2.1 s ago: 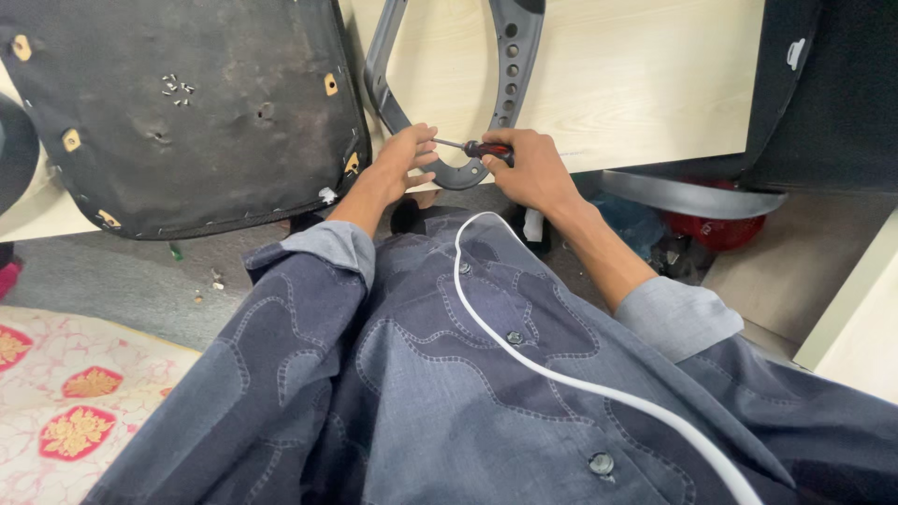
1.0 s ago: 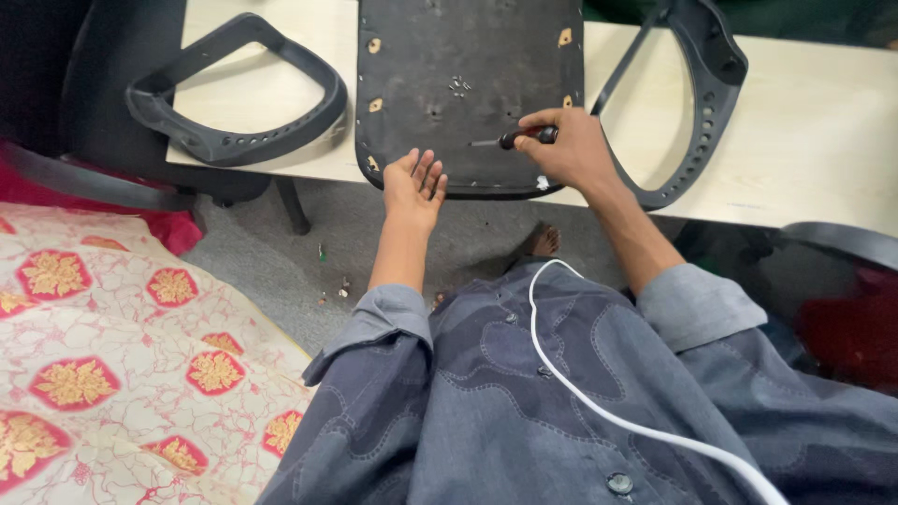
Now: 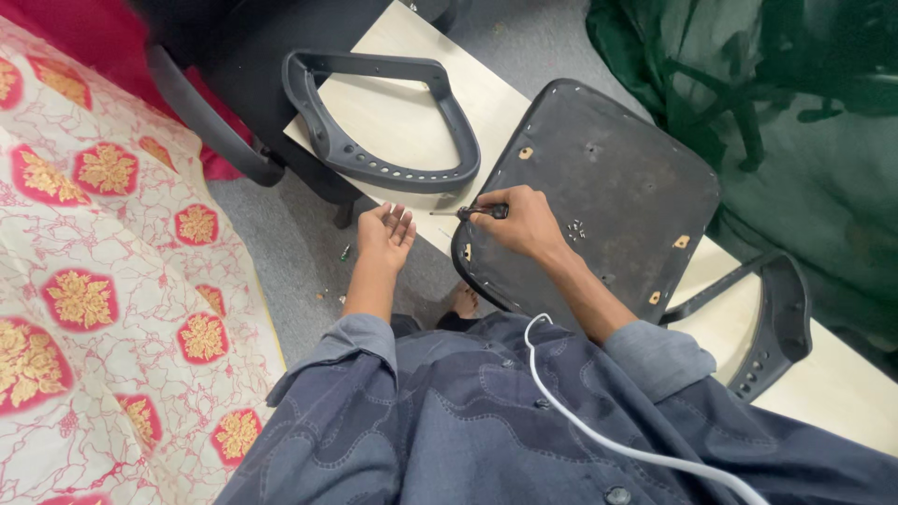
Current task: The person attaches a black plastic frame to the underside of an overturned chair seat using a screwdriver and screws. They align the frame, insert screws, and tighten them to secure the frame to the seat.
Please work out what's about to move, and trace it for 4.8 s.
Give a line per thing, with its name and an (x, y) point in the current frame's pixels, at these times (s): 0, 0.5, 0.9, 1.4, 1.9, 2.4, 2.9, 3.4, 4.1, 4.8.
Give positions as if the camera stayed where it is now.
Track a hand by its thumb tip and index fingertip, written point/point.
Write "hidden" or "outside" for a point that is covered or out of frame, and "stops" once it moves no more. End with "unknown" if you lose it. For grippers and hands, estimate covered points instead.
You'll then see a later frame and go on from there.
red and black screwdriver: (471, 212) (431, 167) (450, 175) (439, 177) (442, 140) (427, 115) (433, 138) (524, 208) (600, 311) (614, 299)
black plastic armrest frame: (359, 163) (343, 144) (376, 161) (379, 163) (357, 156) (331, 149) (331, 162) (415, 174) (533, 220) (529, 241)
left hand: (385, 207)/(392, 206) (385, 166)/(387, 184) (388, 163)/(386, 179) (425, 196)/(406, 155) (392, 167)/(367, 190) (369, 161)/(369, 170) (372, 180)/(371, 184) (441, 204)/(428, 199) (544, 253)/(526, 238) (550, 267)/(524, 263)
right hand: (476, 217)/(482, 201) (446, 153)/(441, 175) (464, 184)/(467, 176) (450, 183)/(459, 194) (452, 153)/(460, 165) (441, 136)/(445, 135) (448, 162)/(456, 154) (510, 243)/(529, 229) (556, 335)/(572, 329) (589, 333)/(599, 323)

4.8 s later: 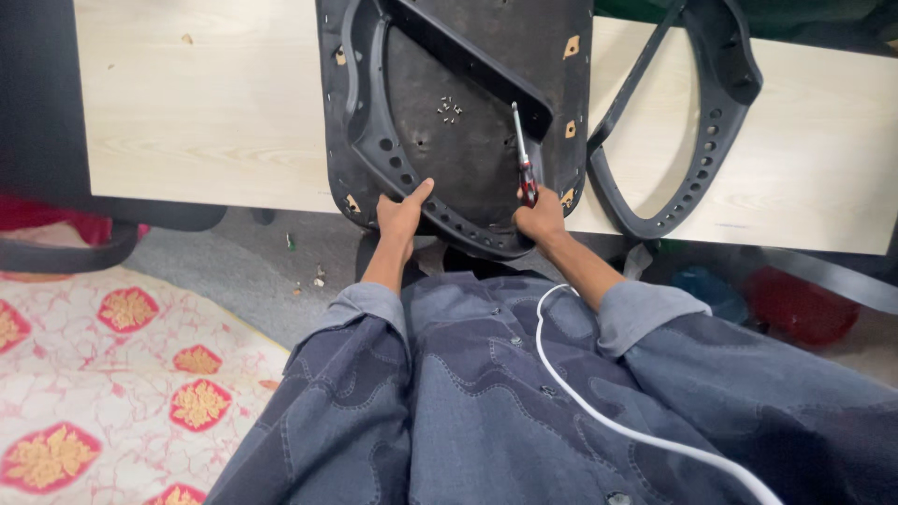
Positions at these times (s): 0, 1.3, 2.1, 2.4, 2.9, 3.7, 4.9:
red and black screwdriver: (525, 166) (495, 168) (493, 163) (497, 162) (507, 180) (517, 186) (517, 184)
black plastic armrest frame: (394, 164) (385, 146) stops
left hand: (429, 182)/(407, 188) (473, 194)/(380, 150) (471, 192)/(379, 149) (468, 197)/(379, 150) (446, 157)/(451, 163) (448, 145)/(451, 151) (434, 124)/(427, 109)
right hand: (515, 217)/(521, 200) (496, 181)/(516, 198) (494, 174)/(508, 194) (500, 175)/(512, 196) (516, 195)/(524, 214) (524, 201)/(542, 223) (523, 197)/(544, 222)

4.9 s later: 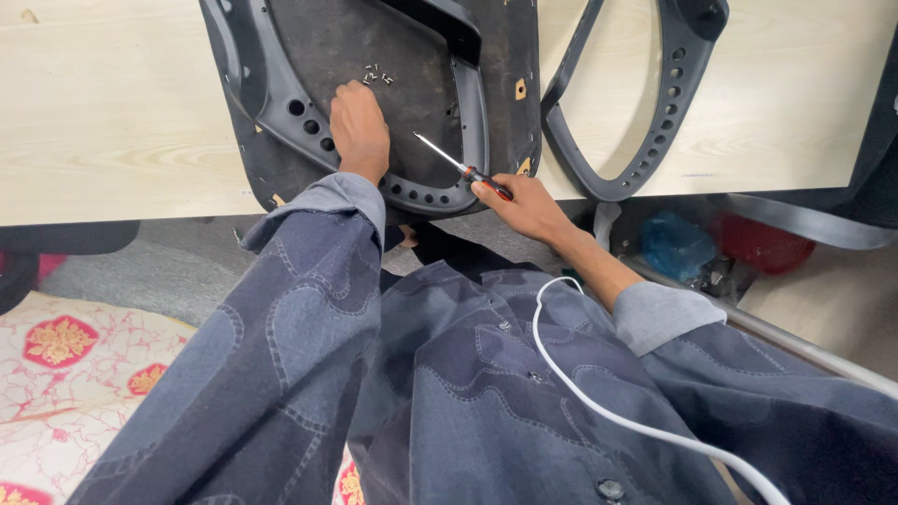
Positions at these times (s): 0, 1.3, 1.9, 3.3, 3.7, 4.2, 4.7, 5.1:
red and black screwdriver: (467, 173) (441, 173) (458, 169) (493, 161) stops
small metal screw: (415, 135) (364, 146) (373, 138) (420, 122) (438, 134) (436, 136) (437, 128) (436, 129)
left hand: (372, 115)/(362, 99) (356, 137)/(362, 133) (366, 130)/(375, 129) (439, 128)/(447, 123) (392, 154)/(392, 149) (382, 96)/(372, 87) (375, 96)/(370, 99) (368, 103)/(363, 105)
right hand: (474, 186)/(500, 209) (458, 194)/(467, 177) (473, 195)/(478, 164) (519, 194)/(517, 167) (524, 194)/(523, 171) (522, 194)/(521, 171) (523, 188)/(521, 168) (524, 187)/(522, 165)

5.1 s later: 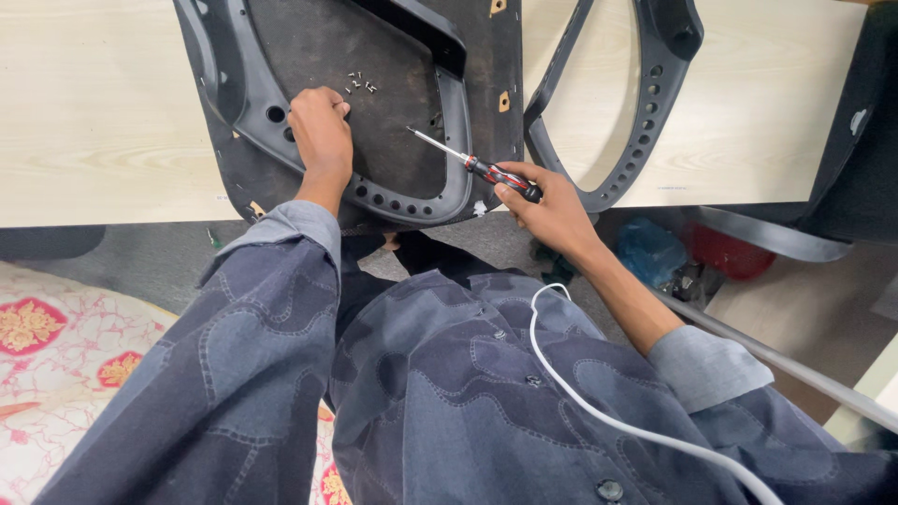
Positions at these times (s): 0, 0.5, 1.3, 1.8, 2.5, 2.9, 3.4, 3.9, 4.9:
red and black screwdriver: (471, 164) (468, 163) (458, 166) (461, 171) (464, 148) (465, 147) (463, 147) (460, 151) (468, 144)
small metal screw: (408, 129) (401, 128) (371, 142) (373, 125) (376, 102) (375, 99) (375, 100) (372, 98) (382, 96)
left hand: (343, 103)/(338, 104) (360, 117)/(340, 117) (334, 105)/(336, 109) (355, 96)/(352, 86) (365, 96)/(368, 89) (361, 95)/(369, 87) (360, 92)/(372, 85) (360, 90)/(371, 84) (370, 90)/(385, 85)
right hand: (496, 190)/(496, 169) (495, 191)/(495, 168) (489, 190)/(484, 161) (494, 196)/(487, 165) (496, 180)/(490, 151) (498, 177)/(491, 148) (501, 167)/(488, 149) (486, 191)/(484, 153) (499, 178)/(494, 151)

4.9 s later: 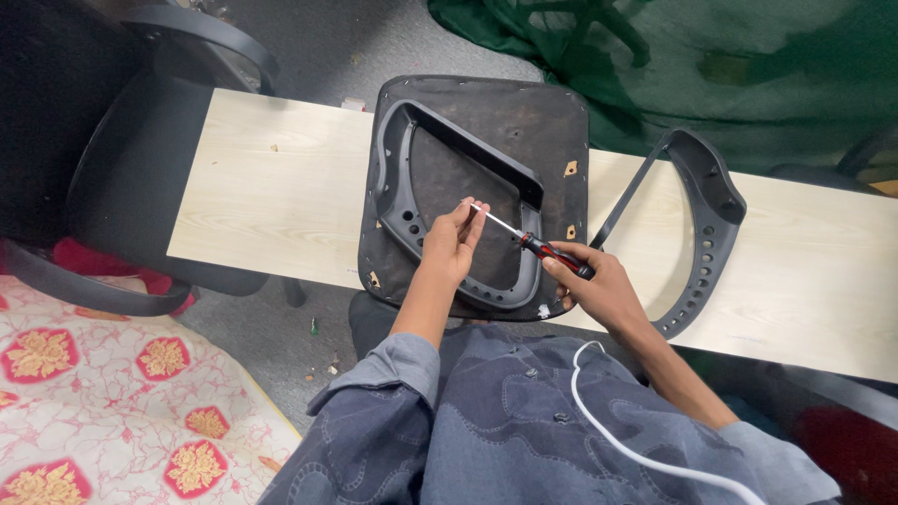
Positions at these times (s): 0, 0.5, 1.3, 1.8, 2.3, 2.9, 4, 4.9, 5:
red and black screwdriver: (528, 240) (532, 239) (545, 268) (539, 287) (528, 287) (525, 286) (522, 261) (509, 261) (509, 261)
small metal screw: (471, 203) (476, 202) (490, 238) (496, 287) (494, 293) (495, 291) (490, 289) hidden hidden
left hand: (464, 201)/(474, 200) (468, 199)/(478, 198) (481, 286)/(479, 267) (495, 297)/(496, 292) (492, 296)/(499, 297) (490, 295)/(499, 294) (506, 311)/(497, 290) (504, 306)/(495, 283) (504, 306)/(496, 280)
right hand: (548, 265)/(547, 249) (549, 262)/(549, 249) (560, 284)/(564, 271) (554, 298)/(558, 283) (540, 295)/(542, 278) (537, 293)/(539, 278) (541, 261)/(532, 245) (512, 260)/(512, 247) (510, 254)/(527, 250)

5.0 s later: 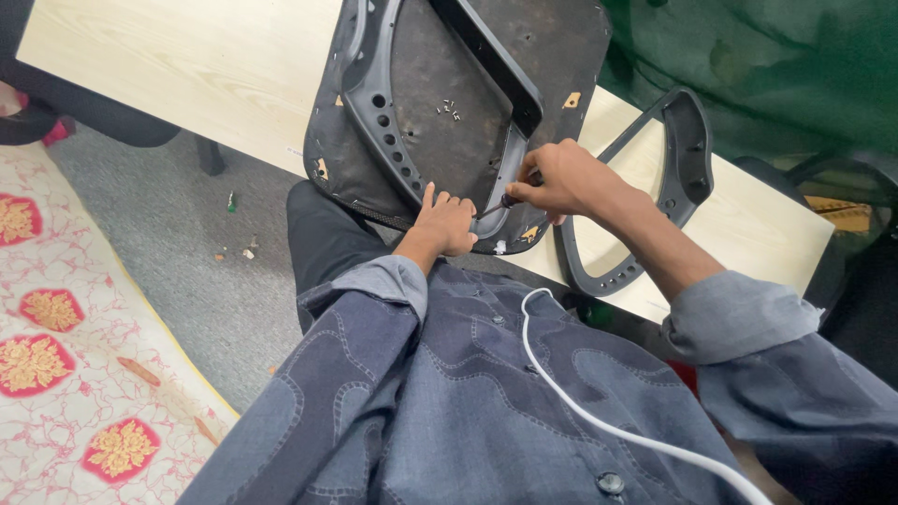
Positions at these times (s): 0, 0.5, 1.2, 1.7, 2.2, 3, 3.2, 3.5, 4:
right hand: (517, 191)/(532, 191) (532, 197)/(518, 183) (530, 200)/(512, 186) (505, 195)/(521, 187) (513, 203)/(515, 190) (516, 206)/(504, 191) (519, 205)/(516, 195) (529, 207)/(506, 188) (521, 210)/(518, 202)

